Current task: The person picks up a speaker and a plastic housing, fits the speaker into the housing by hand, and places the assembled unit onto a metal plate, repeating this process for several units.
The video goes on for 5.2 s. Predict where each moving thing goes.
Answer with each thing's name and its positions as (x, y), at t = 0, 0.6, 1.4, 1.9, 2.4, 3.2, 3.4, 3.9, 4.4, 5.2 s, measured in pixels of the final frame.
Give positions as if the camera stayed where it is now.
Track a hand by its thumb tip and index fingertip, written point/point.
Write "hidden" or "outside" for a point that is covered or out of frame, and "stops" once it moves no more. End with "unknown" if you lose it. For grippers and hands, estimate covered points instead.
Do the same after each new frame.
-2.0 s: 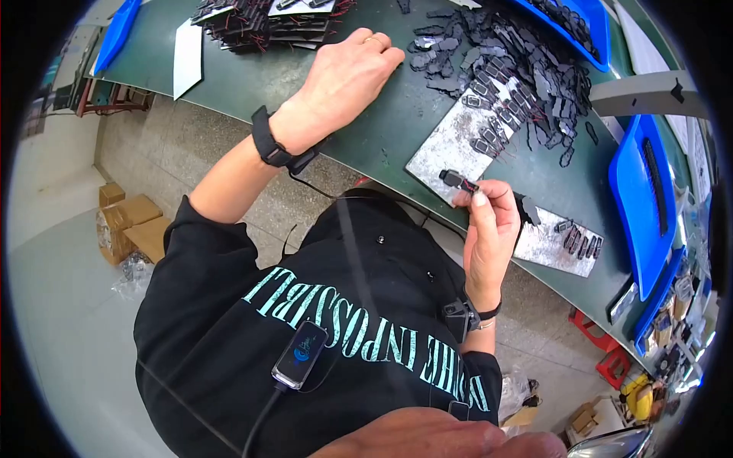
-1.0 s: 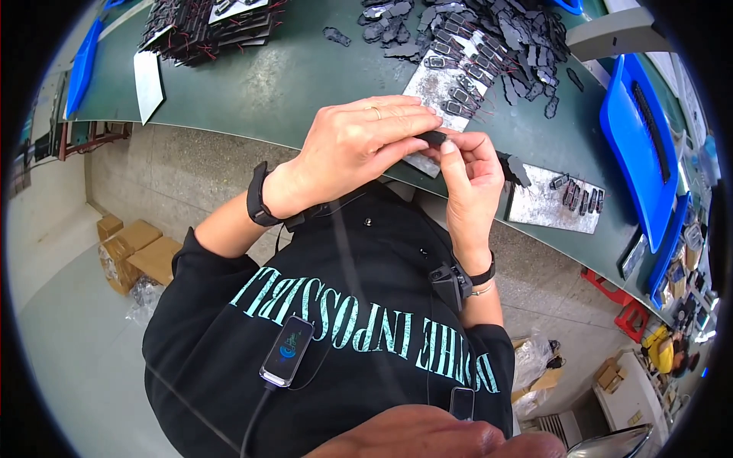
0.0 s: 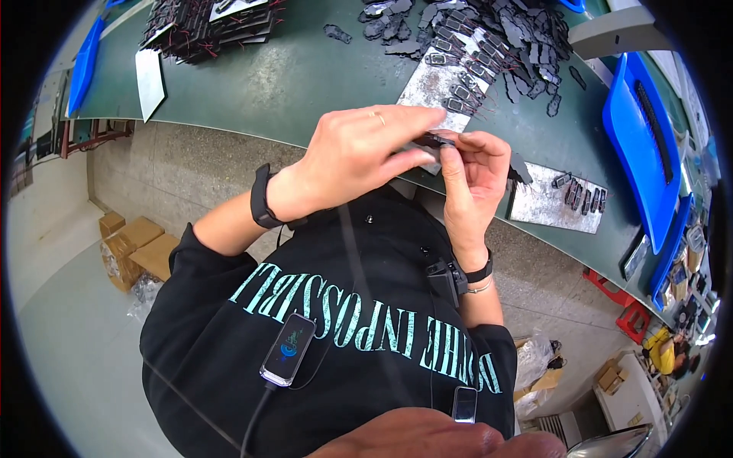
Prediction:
black speaker module with wires: (435, 142) (434, 188) hidden hidden hidden hidden hidden hidden hidden hidden
flat black plastic housing cover: (432, 139) (432, 186) hidden hidden hidden hidden hidden hidden hidden hidden
stack of assembled black speaker units: (519, 168) (519, 168) (519, 168) (469, 174) (506, 137) (513, 128) (520, 130) stops
black speaker module with wires: (458, 105) (458, 105) (461, 111) (457, 115) (444, 119) (430, 125) (432, 121) (448, 141) (434, 139) (446, 154)
left hand: (417, 149)/(429, 123) (427, 207)/(411, 190) (439, 116)/(434, 110) (438, 120)/(439, 108) (434, 124)/(440, 112) (426, 133)/(433, 124) (429, 130)/(443, 123) (437, 141)/(443, 137) (439, 146)/(436, 141) (419, 133)/(420, 122)
right hand: (440, 151)/(461, 132) (441, 197)/(439, 182) (520, 201)/(530, 191) (461, 183)/(500, 140) (491, 150)/(520, 115) (493, 141)/(512, 122) (511, 150)/(535, 131) (457, 149)/(462, 138) (452, 152)/(458, 147) (468, 163)/(472, 160)

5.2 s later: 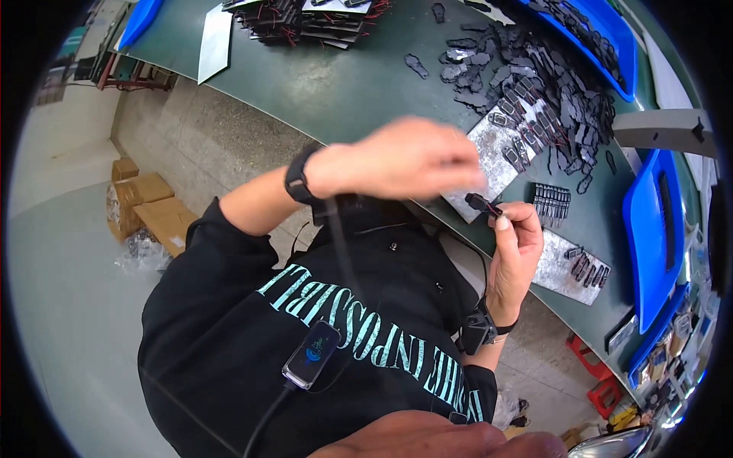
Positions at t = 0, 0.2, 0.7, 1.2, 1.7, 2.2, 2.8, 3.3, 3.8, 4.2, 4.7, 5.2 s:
black speaker module with wires: (481, 204) (497, 200) (512, 183) (516, 185) (516, 191) (503, 200) (498, 202) (496, 202) (497, 209) (476, 220) (532, 193) (540, 193)
flat black plastic housing cover: (417, 66) (422, 67) (434, 82) (434, 82) (436, 94) (471, 213) (491, 198) (489, 198) (491, 205) (472, 217) (527, 191) hidden
left hand: (464, 179)/(467, 168) (414, 70)/(416, 65) (448, 129)/(447, 122) (403, 84)/(405, 73) (434, 91)/(437, 79) (461, 206)/(471, 203) (475, 196)/(495, 182) (471, 197)/(490, 184) (470, 204)/(489, 187) (459, 221)/(451, 209) (476, 170)/(475, 156) (464, 97)/(463, 93)
right hand: (498, 217)/(502, 214) (512, 213)/(512, 210) (524, 199)/(522, 184) (528, 204)/(527, 190) (525, 209)/(522, 192) (516, 213)/(510, 203) (497, 204)/(497, 200) (493, 205)/(496, 202) (491, 210)/(512, 194) (475, 222)/(482, 208) (533, 208)/(539, 204) (534, 204)/(543, 203)

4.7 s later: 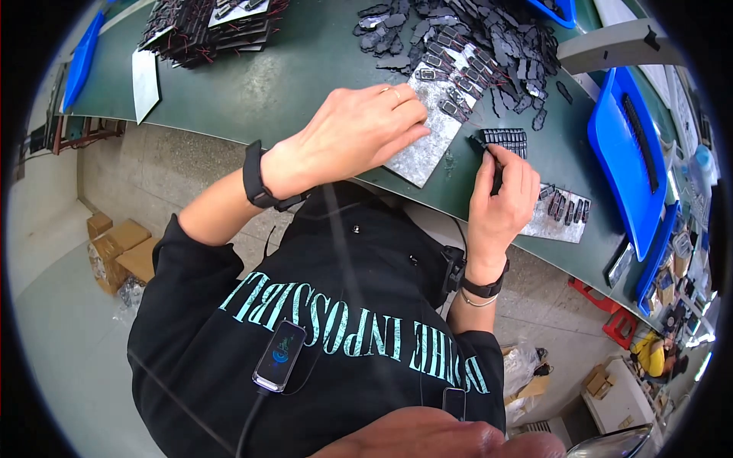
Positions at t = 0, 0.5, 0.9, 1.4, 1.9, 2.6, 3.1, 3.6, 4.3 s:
black speaker module with wires: (433, 74) (433, 74) (434, 75) (427, 125) (424, 149) (428, 146) (438, 141) (464, 134) (447, 142)
flat black plastic housing cover: hidden hidden hidden hidden (391, 73) (391, 73) (390, 67) (422, 105) (435, 134)
left hand: (417, 135)/(412, 121) (389, 66)/(387, 62) (420, 86)/(414, 81) (417, 132)/(425, 113) (412, 156)/(424, 150) (434, 153)/(423, 141) (405, 81)/(393, 68) (415, 117)/(411, 110) (414, 136)/(434, 118)
right hand: (489, 159)/(494, 153) (490, 155)/(499, 152) (494, 158)/(499, 151) (459, 152)/(463, 131) (441, 152)/(443, 147) (435, 156)/(439, 150) (452, 162)/(455, 156) (476, 155)/(472, 139) (461, 148)/(458, 145)

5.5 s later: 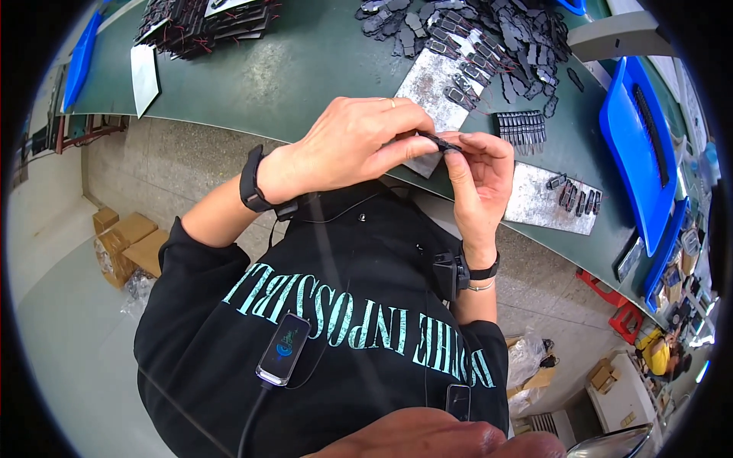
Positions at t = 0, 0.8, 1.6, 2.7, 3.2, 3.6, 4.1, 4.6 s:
black speaker module with wires: (441, 143) (491, 136) (501, 129) stops
flat black plastic housing cover: (438, 141) (488, 135) hidden hidden hidden hidden hidden hidden
black speaker module with wires: (458, 97) (458, 97) (444, 121) (430, 144) (539, 184) (533, 176) (541, 177) (544, 182)
left hand: (421, 153)/(425, 130) (429, 130)/(426, 114) (421, 123)/(434, 112) (426, 149)/(436, 146) (446, 185)/(441, 189) (445, 189)/(440, 193) (439, 186)/(434, 188) (448, 101)/(446, 90)
right hand: (448, 154)/(464, 136) (493, 150)/(503, 145) (469, 153)/(471, 136) (458, 152)/(463, 146) (562, 189)/(565, 180) (556, 201)/(555, 184) (518, 200)/(520, 180) (494, 176)/(495, 155)

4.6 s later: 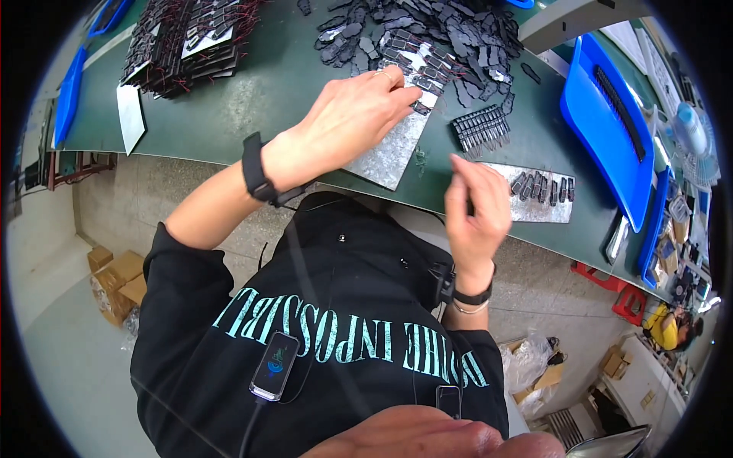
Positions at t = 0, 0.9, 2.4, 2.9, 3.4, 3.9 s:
black speaker module with wires: (418, 106) (398, 147) (399, 132) (397, 104) (413, 142) (406, 141)
left hand: (407, 115)/(404, 104) (390, 148)/(398, 147) (336, 61)/(350, 51) (347, 102)/(363, 90) (379, 130)/(400, 111) (385, 148)/(400, 126)
right hand: (461, 179)/(458, 159) (415, 151)/(414, 144) (398, 139)/(402, 133) (405, 112)/(399, 101) (426, 141)/(422, 137) (414, 141)/(415, 138)

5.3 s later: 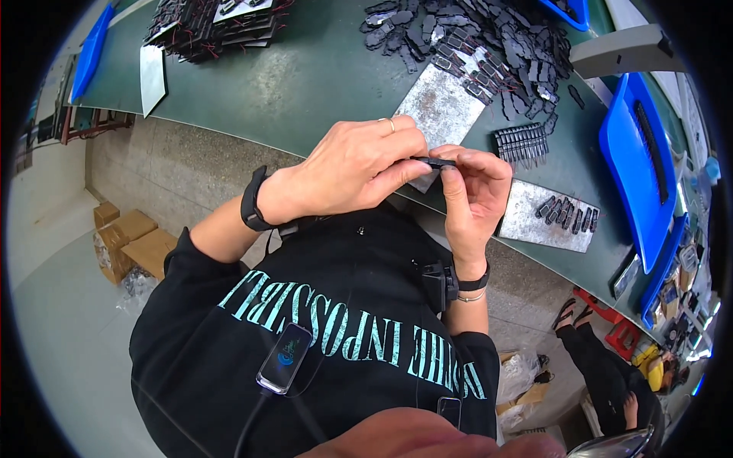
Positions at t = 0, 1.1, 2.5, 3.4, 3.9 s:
black speaker module with wires: (434, 164) (441, 189) (477, 156) (494, 152) (469, 170)
flat black plastic housing cover: (433, 161) (439, 187) (475, 152) (492, 150) (467, 167)
left hand: (416, 170)/(420, 152) (420, 182)/(422, 170) (417, 133)/(405, 127) (435, 114)/(433, 103) (453, 172)/(457, 157)
right hand: (441, 169)/(470, 147) (449, 195)/(462, 195) (475, 165)/(491, 164) (492, 155)/(505, 153) (468, 178)/(481, 172)

